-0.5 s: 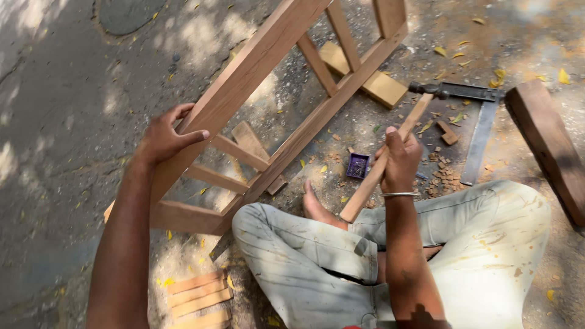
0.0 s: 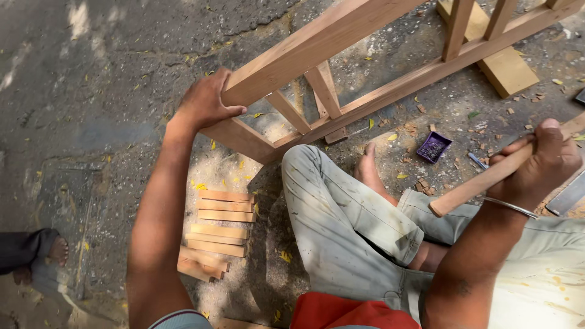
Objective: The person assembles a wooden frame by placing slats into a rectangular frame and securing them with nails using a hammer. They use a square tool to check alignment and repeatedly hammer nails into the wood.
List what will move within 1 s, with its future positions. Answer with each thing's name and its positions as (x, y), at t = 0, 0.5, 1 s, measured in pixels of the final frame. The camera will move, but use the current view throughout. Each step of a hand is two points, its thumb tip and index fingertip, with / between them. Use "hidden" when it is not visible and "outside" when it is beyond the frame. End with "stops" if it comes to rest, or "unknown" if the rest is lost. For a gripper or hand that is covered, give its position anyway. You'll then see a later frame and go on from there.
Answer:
hammer with wooden handle: (521, 162) (505, 161) (510, 166)
left hand: (247, 112)/(231, 75) (289, 110)/(258, 79) (276, 115)/(259, 79)
right hand: (551, 125)/(534, 138) (534, 125)/(517, 142) (542, 129)/(528, 143)

